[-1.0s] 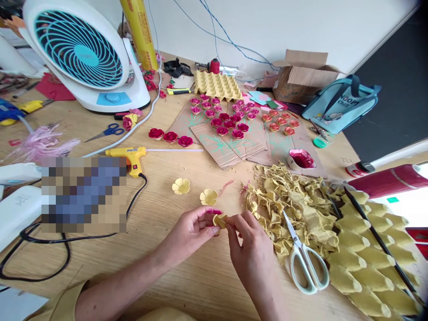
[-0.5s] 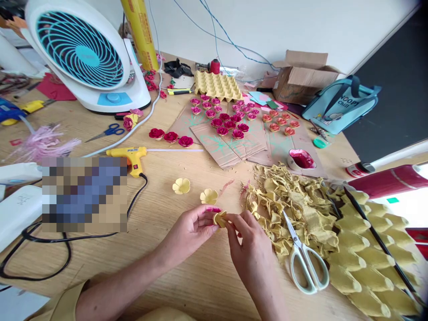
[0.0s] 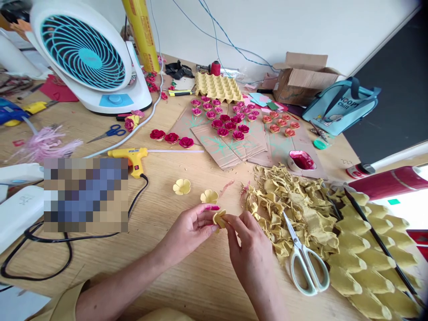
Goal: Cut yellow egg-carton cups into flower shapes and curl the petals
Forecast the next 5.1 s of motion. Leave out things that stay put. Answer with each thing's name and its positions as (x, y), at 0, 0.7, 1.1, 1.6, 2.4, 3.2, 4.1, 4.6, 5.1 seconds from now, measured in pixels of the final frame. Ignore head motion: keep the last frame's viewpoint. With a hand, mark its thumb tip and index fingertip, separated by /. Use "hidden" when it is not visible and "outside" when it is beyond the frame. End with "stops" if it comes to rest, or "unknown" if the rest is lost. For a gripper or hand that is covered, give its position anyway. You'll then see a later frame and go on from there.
left hand: (222, 226)/(220, 211) (219, 228)/(219, 208) (218, 229)/(219, 209) (217, 227)/(218, 207) (218, 227)/(219, 207) (221, 225)/(218, 205) (220, 228)/(216, 204) stops
right hand: (231, 225)/(223, 226) (229, 222)/(224, 221) (231, 224)/(224, 225) (229, 223)/(223, 222) (228, 222)/(222, 222) (228, 224)/(223, 227) (228, 224)/(223, 228) (229, 222)/(223, 216) (225, 225)/(219, 224)

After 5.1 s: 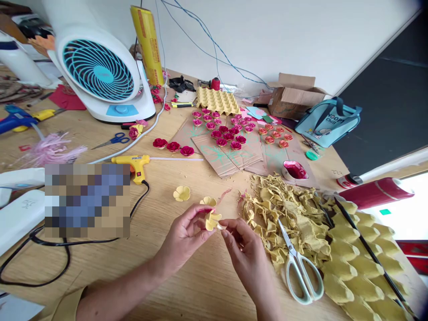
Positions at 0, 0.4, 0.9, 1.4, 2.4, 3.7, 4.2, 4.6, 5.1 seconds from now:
yellow egg-carton flower: (213, 220) (217, 226) stops
left hand: (215, 228)/(213, 212) (220, 237)/(220, 218) (216, 234)/(222, 219) (219, 233)/(221, 219) (220, 229)/(219, 221) (218, 230)/(219, 221) (220, 225)/(222, 222) stops

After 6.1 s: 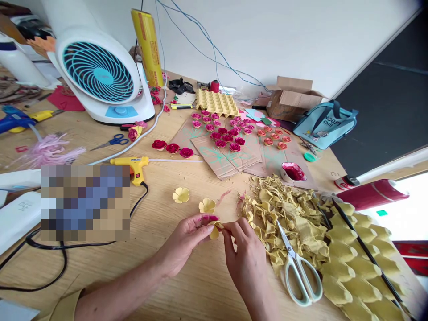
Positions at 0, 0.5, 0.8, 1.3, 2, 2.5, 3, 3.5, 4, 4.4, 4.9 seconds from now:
yellow egg-carton flower: (215, 230) (217, 226) (223, 245) (217, 242) (203, 238) (188, 230) (185, 227) (185, 227) (185, 227) (185, 227) hidden
yellow egg-carton flower: (181, 195) (181, 195) (181, 195) (181, 195) (181, 195) (181, 195) (180, 196) (188, 200) (220, 239) stops
yellow egg-carton flower: (207, 207) (207, 207) (207, 207) (207, 207) (207, 207) (207, 207) (205, 207) (220, 218) (240, 234) (239, 233) (236, 234)
small wooden stick: hidden (234, 222) (233, 233) (233, 229) (233, 225) stops
left hand: (218, 225)/(219, 220) (211, 222)/(217, 214) (220, 250)/(224, 234) (222, 258)/(223, 236) (204, 250)/(205, 235) (184, 239)/(192, 229) (181, 206)/(180, 192) (190, 206)/(195, 191) (214, 247)/(229, 232) (214, 250)/(228, 227) (213, 242)/(221, 232)
right hand: (226, 230)/(221, 233) (238, 226)/(232, 230) (232, 231)/(228, 236) (230, 227)/(227, 234) (233, 224)/(232, 225) (229, 222)/(225, 224) (215, 204)/(215, 203) (230, 212)/(227, 217) (250, 230)/(247, 234) (247, 230)/(246, 232) (246, 230)/(243, 234)

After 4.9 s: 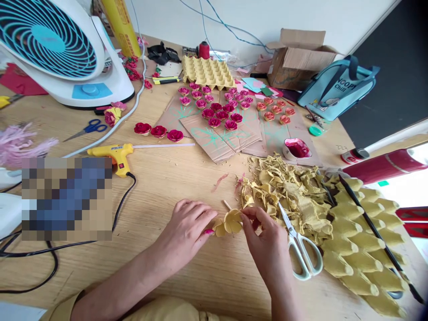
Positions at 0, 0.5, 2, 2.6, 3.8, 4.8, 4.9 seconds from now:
yellow egg-carton flower: (233, 221) (240, 223) (236, 222) (225, 225) (223, 228) stops
left hand: (210, 229)/(217, 220) (212, 220)/(217, 223) (212, 236)/(226, 211) (211, 235)/(226, 207) (213, 237)/(227, 211) (216, 237)/(225, 219) (215, 234)/(224, 219)
right hand: (244, 216)/(242, 220) (251, 217)/(248, 221) (246, 217)/(242, 219) (236, 219)/(231, 220) (234, 221)/(230, 225) stops

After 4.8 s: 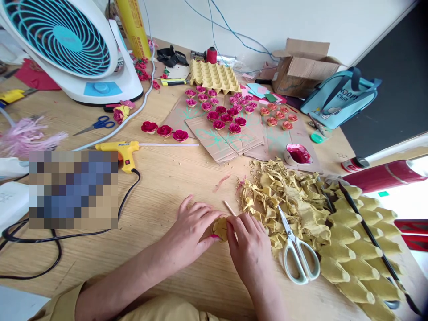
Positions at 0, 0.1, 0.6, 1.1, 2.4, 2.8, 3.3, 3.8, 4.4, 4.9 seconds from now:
left hand: (216, 236)/(225, 219) (215, 233)/(225, 219) (215, 234)/(229, 220) (228, 231)/(236, 220) (218, 229)/(231, 219) (217, 229)/(229, 216) (217, 230)/(226, 224) (220, 234)/(226, 233) (216, 222)/(232, 220) (221, 240)/(232, 226)
right hand: (231, 224)/(226, 226) (231, 223)/(227, 224) (230, 226)/(223, 223) (240, 224)/(238, 226) (232, 224)/(228, 227) (229, 226)/(224, 228) (243, 218)/(235, 219) (243, 215)/(236, 215) (243, 218)/(236, 220) (239, 220)/(234, 222)

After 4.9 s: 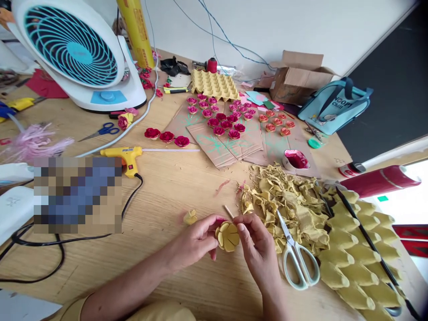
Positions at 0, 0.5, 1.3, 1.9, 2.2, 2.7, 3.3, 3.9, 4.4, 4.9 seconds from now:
yellow egg-carton flower: (226, 237) (224, 234) (225, 235) (218, 235) (218, 236) (224, 234) stops
yellow egg-carton flower: (228, 236) (226, 233) (242, 235) (219, 235) (219, 236) (241, 227) (233, 229) (228, 234) stops
left hand: (221, 245)/(232, 231) (219, 232)/(234, 224) (224, 230)/(234, 228) (214, 227)/(218, 227) (210, 229)/(218, 229) (227, 248)/(231, 217) (222, 247)/(233, 215) stops
right hand: (239, 224)/(234, 226) (235, 228)/(233, 228) (253, 226)/(252, 226) (231, 225)/(227, 227) (235, 225)/(231, 223) (247, 226)/(249, 241) (243, 226)/(247, 243) (236, 229)/(243, 247) (235, 229)/(241, 246) (235, 228)/(241, 243)

